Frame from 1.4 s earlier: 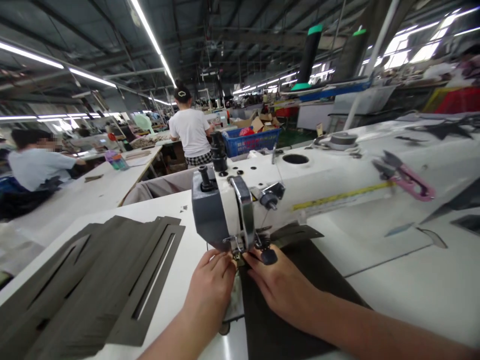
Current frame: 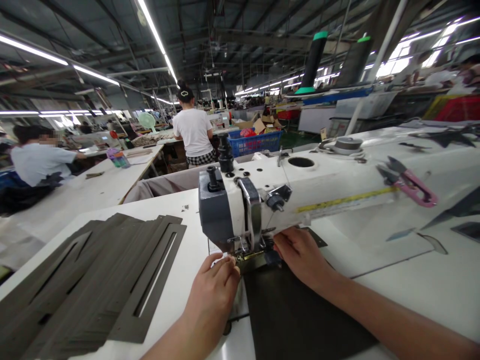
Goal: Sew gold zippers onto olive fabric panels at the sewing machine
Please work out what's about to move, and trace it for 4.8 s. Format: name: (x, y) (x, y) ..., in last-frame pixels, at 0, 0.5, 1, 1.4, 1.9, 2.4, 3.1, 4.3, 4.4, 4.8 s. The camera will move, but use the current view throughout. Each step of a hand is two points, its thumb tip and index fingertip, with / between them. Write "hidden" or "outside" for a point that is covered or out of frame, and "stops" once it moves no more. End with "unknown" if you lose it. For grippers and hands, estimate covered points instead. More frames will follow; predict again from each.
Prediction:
olive fabric panel with gold zipper: (289, 287) (285, 286) (296, 277) (298, 277) (295, 275) (294, 273) (290, 279) outside outside outside
left hand: (239, 272)/(242, 272) (238, 272)/(242, 273) (238, 272)/(243, 272) (238, 270)/(243, 269) (235, 269)/(241, 270) (236, 267)/(239, 271) (234, 268)/(239, 270) (257, 318)/(262, 314) (257, 315)/(260, 309) (252, 312)/(264, 300)
right hand: (273, 234)/(276, 251) (268, 250)/(262, 259) (261, 274)/(240, 262) (257, 274)/(239, 262) (257, 274)/(238, 264) (257, 273)/(240, 266) (253, 264)/(243, 267) (289, 314)/(303, 342) (284, 311)/(297, 339) (284, 316)/(286, 331)

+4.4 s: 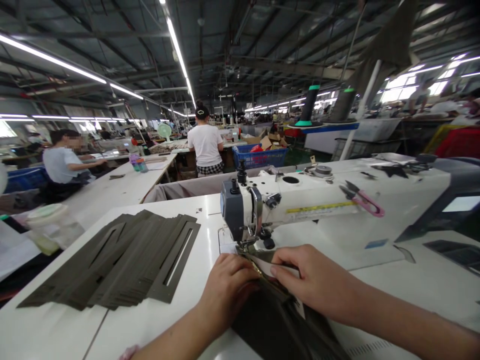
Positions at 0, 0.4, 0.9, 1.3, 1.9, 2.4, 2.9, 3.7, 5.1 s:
olive fabric panel with gold zipper: (274, 308) (269, 309) (290, 274) (288, 302) (284, 292) (291, 297) (281, 292) (285, 296) (282, 283)
left hand: (257, 279)/(259, 276) (254, 273)/(262, 268) (243, 259)/(245, 264) (245, 292)/(255, 286) (244, 292)/(252, 275) (246, 290)/(254, 274) (244, 291)/(254, 266) (243, 286)/(256, 267) (243, 279)/(252, 275)
right hand: (274, 270)/(281, 285) (273, 267)/(274, 278) unknown

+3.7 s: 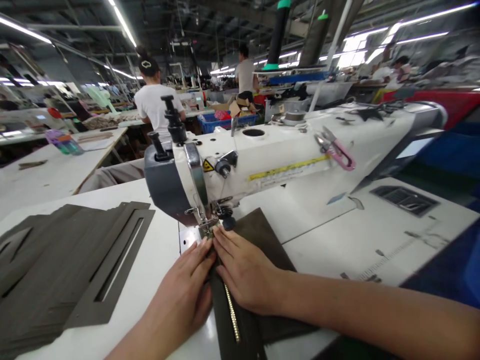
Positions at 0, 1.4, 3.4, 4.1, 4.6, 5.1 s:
olive fabric panel with gold zipper: (251, 280) (247, 269) (238, 257) (231, 232) (239, 243) (239, 233)
left hand: (202, 282)/(218, 255) (200, 276)/(213, 266) (201, 274)/(216, 256) (208, 274)/(207, 278) (207, 286)/(218, 273) (206, 264)/(215, 258)
right hand: (216, 269)/(211, 240) (222, 351)/(217, 317) (216, 222)/(223, 227) (219, 261)/(231, 275) (232, 289)/(216, 280) (226, 268)/(211, 262)

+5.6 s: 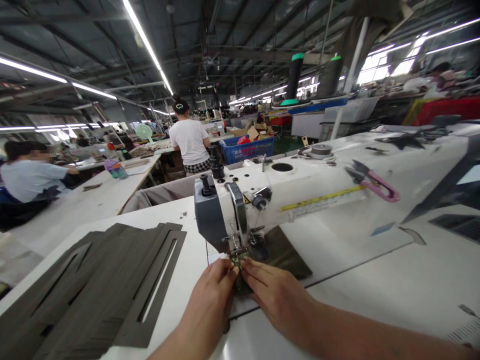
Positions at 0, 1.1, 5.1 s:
olive fabric panel with gold zipper: (270, 255) (266, 247) (292, 293)
left hand: (232, 283)/(241, 275) (230, 269)/(236, 269) (250, 305)/(258, 298)
right hand: (254, 285)/(240, 275) (245, 264)/(231, 270) (277, 223)/(280, 224)

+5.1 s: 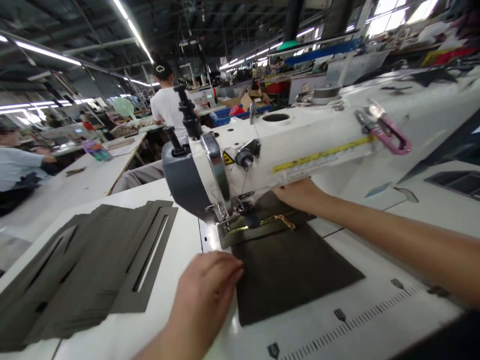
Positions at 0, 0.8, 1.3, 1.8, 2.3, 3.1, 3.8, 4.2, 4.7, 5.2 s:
olive fabric panel with gold zipper: (281, 255) (272, 257) (272, 252) (271, 250) (270, 247) (270, 250) (272, 250) (272, 251) (275, 246) (274, 246)
left hand: (239, 270)/(247, 263) (224, 247)/(230, 243) (223, 244)/(228, 242) (221, 241)/(228, 240) (221, 239)/(226, 240) (220, 239)/(225, 245) (220, 242)/(226, 246) (219, 242)/(226, 247) (221, 240)/(225, 247) (221, 238)/(225, 245)
right hand: (268, 191)/(272, 192) (242, 238)/(234, 238) (240, 235)/(233, 237) (239, 234)/(233, 238) (245, 220)/(246, 229) (255, 199)/(265, 219) (254, 200)/(262, 219) (252, 205)/(259, 223) (242, 234)/(231, 237) (240, 233)/(235, 240)

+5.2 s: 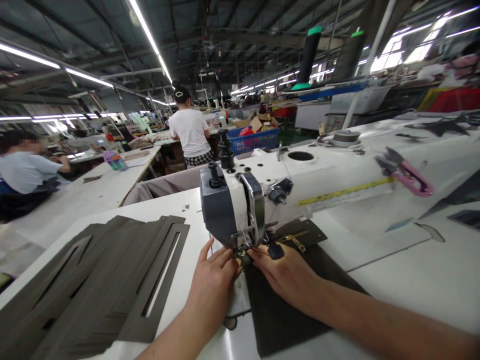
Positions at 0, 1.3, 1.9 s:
olive fabric panel with gold zipper: (294, 278) (294, 274) (357, 340)
left hand: (238, 263)/(241, 271) (235, 261)/(242, 268) (281, 351)/(280, 310)
right hand: (257, 259)/(251, 266) (253, 262)/(248, 255) outside/(306, 296)

